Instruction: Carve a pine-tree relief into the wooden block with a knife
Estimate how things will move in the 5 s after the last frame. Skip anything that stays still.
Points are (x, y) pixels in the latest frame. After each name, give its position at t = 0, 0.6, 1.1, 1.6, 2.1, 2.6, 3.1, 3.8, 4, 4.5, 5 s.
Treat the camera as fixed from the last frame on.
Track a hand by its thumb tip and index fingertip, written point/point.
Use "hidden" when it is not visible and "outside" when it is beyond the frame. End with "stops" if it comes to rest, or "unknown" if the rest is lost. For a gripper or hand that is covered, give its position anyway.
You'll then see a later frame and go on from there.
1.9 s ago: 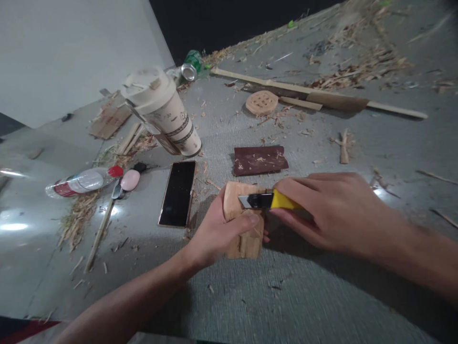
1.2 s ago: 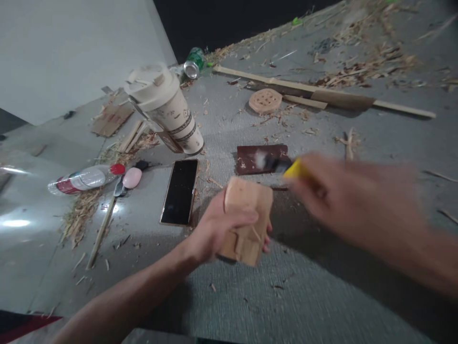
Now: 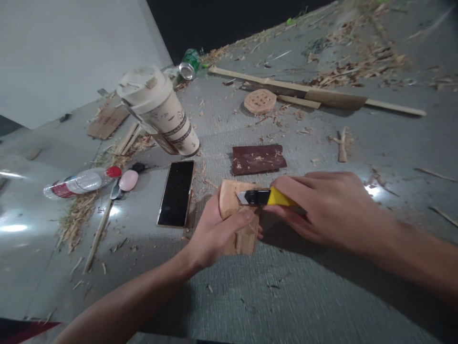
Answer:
carved wooden block: (239, 217) (251, 240) (236, 215) (238, 216) stops
yellow and black utility knife: (281, 198) (346, 122) (281, 196) (280, 197) (288, 188) (282, 198) (283, 196) (344, 123) (302, 164) (282, 197) (282, 196)
left hand: (262, 209)/(248, 197) (278, 236)/(264, 214) (257, 205)/(245, 193) (260, 207)/(246, 194) (262, 208)/(246, 196) (262, 210)/(247, 195) (262, 211)/(250, 197) unknown
right hand: (267, 206)/(286, 204) (308, 138)/(345, 157) (266, 205)/(283, 202) (265, 205)/(283, 203) (274, 195)/(285, 191) (269, 207)/(283, 202) (270, 206)/(284, 201) (303, 145)/(338, 159) (288, 166)/(312, 172) (266, 206)/(285, 203) (265, 205)/(282, 201)

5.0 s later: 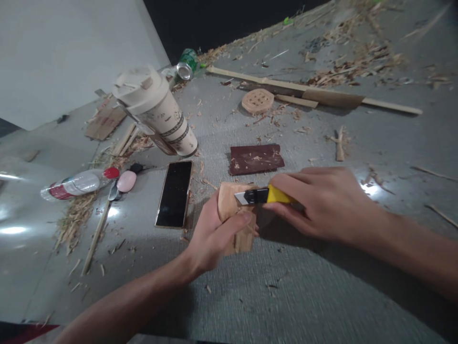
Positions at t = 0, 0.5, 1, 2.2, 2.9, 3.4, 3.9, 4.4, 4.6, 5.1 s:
carved wooden block: (237, 218) (237, 220) (235, 218) (235, 217) (261, 247) (237, 220) (237, 228) (231, 242) (240, 284) (232, 260)
yellow and black utility knife: (280, 196) (290, 176) (276, 200) (280, 195) (383, 92) (282, 198) (288, 199) (286, 208) (308, 166) (298, 214)
left hand: (259, 210)/(248, 197) (260, 213)/(249, 205) (258, 208)/(249, 197) (255, 213)/(250, 193) (273, 252)/(263, 239) (262, 217)/(254, 205) (267, 235)/(258, 220) (256, 260)/(253, 247) (257, 301)/(253, 288) (263, 275)/(258, 257)
right hand: (263, 205)/(279, 200) (277, 182)/(296, 184) (261, 209)/(279, 205) (263, 201)/(284, 197) (332, 116)/(374, 141) (269, 206)/(282, 200) (274, 208)/(292, 202) (276, 209)/(292, 202) (292, 176)/(313, 169) (283, 230)/(303, 218)

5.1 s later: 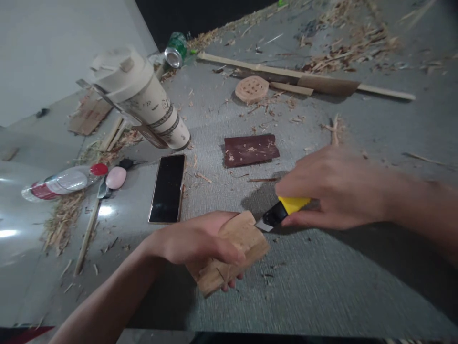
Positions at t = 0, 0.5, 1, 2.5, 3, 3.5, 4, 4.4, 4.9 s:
carved wooden block: (228, 252) (228, 253) (223, 241) (228, 204) stops
yellow and black utility knife: (293, 204) (289, 206) (281, 197) (306, 201) (303, 208) (302, 208) (305, 206) stops
left hand: (259, 266)/(254, 248) (259, 266)/(252, 250) (255, 245)/(247, 234) (230, 219)/(233, 184) (230, 223)/(236, 184) (232, 222)/(236, 183) stops
right hand: (279, 221)/(298, 208) (273, 223)/(289, 211) (263, 210)/(285, 201) (305, 209)/(274, 191) (305, 216)/(274, 198) (304, 218)/(273, 199) (300, 211)/(277, 200) (297, 213)/(272, 200) (289, 215)/(270, 204)

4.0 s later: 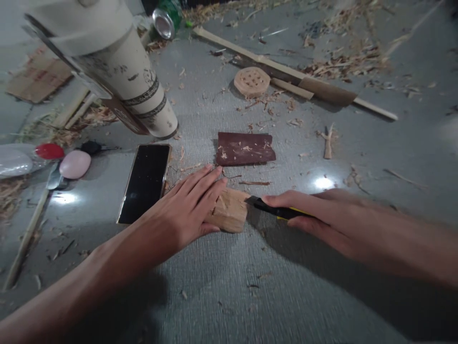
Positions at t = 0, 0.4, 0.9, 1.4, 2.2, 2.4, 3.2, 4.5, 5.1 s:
yellow and black utility knife: (295, 213) (297, 216) (296, 214) (303, 200) (297, 209) (297, 209) (298, 207) (296, 205) (294, 205)
right hand: (290, 219)/(266, 205) (286, 220)/(262, 204) (280, 223)/(259, 208) (288, 206)/(262, 190) (286, 215)/(263, 200) (283, 215)/(260, 205) (284, 213)/(260, 197) (282, 211)/(257, 193) (279, 211)/(256, 197)

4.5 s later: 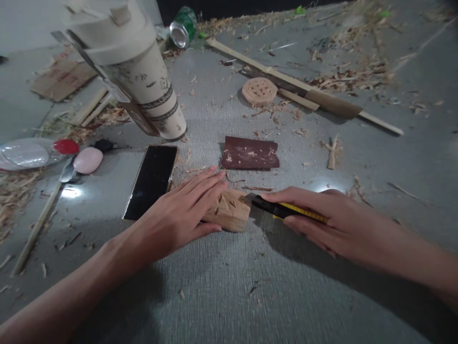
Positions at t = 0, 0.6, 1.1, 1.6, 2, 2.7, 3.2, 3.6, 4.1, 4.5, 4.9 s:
carved wooden block: (218, 207) (217, 206) (219, 207) (218, 207) (218, 208) (217, 202) (218, 206) (218, 217) stops
yellow and black utility knife: (298, 213) (295, 213) (299, 211) (301, 217) (299, 216) (296, 219) (298, 219) (298, 223) (296, 221) (293, 219) (294, 224)
left hand: (222, 228)/(229, 185) (222, 227)/(227, 185) (222, 227)/(227, 184) (222, 227)/(230, 184) (223, 226)/(232, 185) (227, 221)/(227, 182) (232, 225)/(219, 194) (220, 228)/(223, 200) (225, 231)/(224, 206) (224, 231)/(220, 208) (223, 228)/(222, 202)
right hand: (283, 218)/(260, 199) (281, 218)/(258, 203) (278, 218)/(255, 201) (288, 222)/(262, 204) (285, 224)/(261, 210) (277, 217)/(256, 201) (278, 218)/(257, 204) (283, 225)/(256, 208) (278, 223)/(257, 207) (278, 222)/(256, 205) (271, 218)/(254, 199)

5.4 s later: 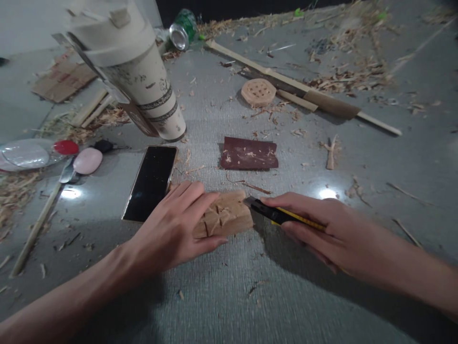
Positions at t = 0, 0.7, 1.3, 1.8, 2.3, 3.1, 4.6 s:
yellow and black utility knife: (298, 222) (292, 220) (297, 221) (299, 224) (301, 239) (304, 230) (295, 221)
right hand: (278, 223)/(256, 207) (276, 221)/(251, 203) (277, 218)/(256, 205) (279, 224)/(258, 211) (280, 238)/(255, 221) (284, 239)/(260, 225) (287, 224)/(300, 227)

